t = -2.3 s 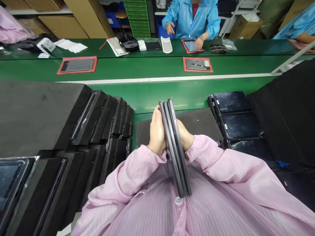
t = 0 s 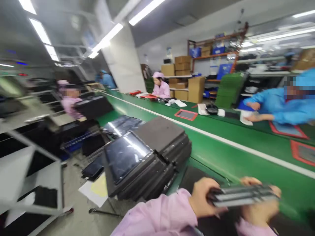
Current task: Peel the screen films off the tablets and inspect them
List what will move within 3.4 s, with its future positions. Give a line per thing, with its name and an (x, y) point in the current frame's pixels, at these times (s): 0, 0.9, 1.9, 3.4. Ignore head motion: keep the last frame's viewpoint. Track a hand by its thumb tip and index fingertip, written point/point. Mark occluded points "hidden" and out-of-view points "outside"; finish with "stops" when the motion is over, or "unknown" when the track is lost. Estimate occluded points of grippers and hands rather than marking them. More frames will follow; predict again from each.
gray tablet with black screen: (244, 202) (208, 219) (222, 208) hidden
gray tablet with black screen: (244, 195) (209, 213) (223, 203) (224, 220)
gray tablet with black screen: (244, 189) (213, 200) (224, 196) outside
left hand: (230, 218)/(222, 193) (201, 193)/(194, 189) (205, 200)/(201, 187) (201, 228)/(207, 207)
right hand: (250, 174)/(236, 175) (229, 208)/(229, 199) (221, 200)/(221, 197) outside

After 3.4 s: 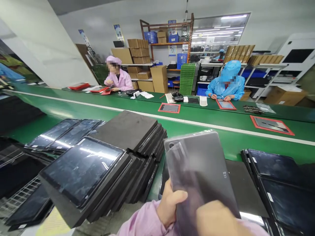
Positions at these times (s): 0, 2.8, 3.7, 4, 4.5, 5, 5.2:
gray tablet with black screen: hidden hidden hidden hidden (141, 172) (149, 177) (186, 165)
gray tablet with black screen: (201, 180) (195, 159) hidden hidden hidden (203, 165) (218, 171)
left hand: (186, 195)/(188, 177) (181, 176)/(184, 165) unknown

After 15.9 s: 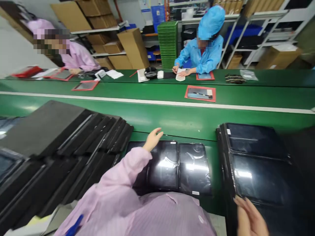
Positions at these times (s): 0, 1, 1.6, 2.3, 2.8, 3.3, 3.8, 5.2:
gray tablet with black screen: (163, 165) (161, 164) (153, 176) (164, 167) (166, 165) (161, 164) stops
clear screen film with white label: (135, 167) (135, 167) (135, 167) (135, 167) (135, 167) (133, 163) (124, 156) (130, 160)
clear screen film with white label: (163, 165) (161, 164) (155, 176) (165, 167) (168, 165) (162, 164) (162, 164) (168, 167)
left hand: (163, 134)/(163, 130) (119, 179)/(122, 177) (139, 182)/(144, 174) (152, 180)/(155, 173) (118, 197)/(122, 188) (116, 182)/(115, 185) (102, 173)/(104, 179) (145, 160)/(145, 151)
right hand: (223, 198)/(226, 188) (163, 144)/(167, 142) (168, 150)/(170, 148) (176, 145)/(177, 142) (174, 143)/(177, 141) (167, 155)/(170, 150) (152, 165)/(153, 165) (174, 143)/(174, 141)

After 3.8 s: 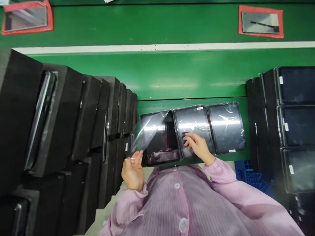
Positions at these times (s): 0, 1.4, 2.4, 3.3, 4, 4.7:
clear screen film with white label: (145, 133) (158, 137) (164, 131) stops
clear screen film with white label: (194, 131) (193, 132) (239, 167) (192, 136) (191, 136) (189, 134)
left hand: (126, 156)/(131, 161) (171, 131)/(165, 121) (215, 164)/(217, 168) (178, 124)/(177, 116) (178, 123)/(176, 117) (182, 128)/(180, 118)
right hand: (186, 136)/(184, 135) (201, 106)/(199, 104) unknown

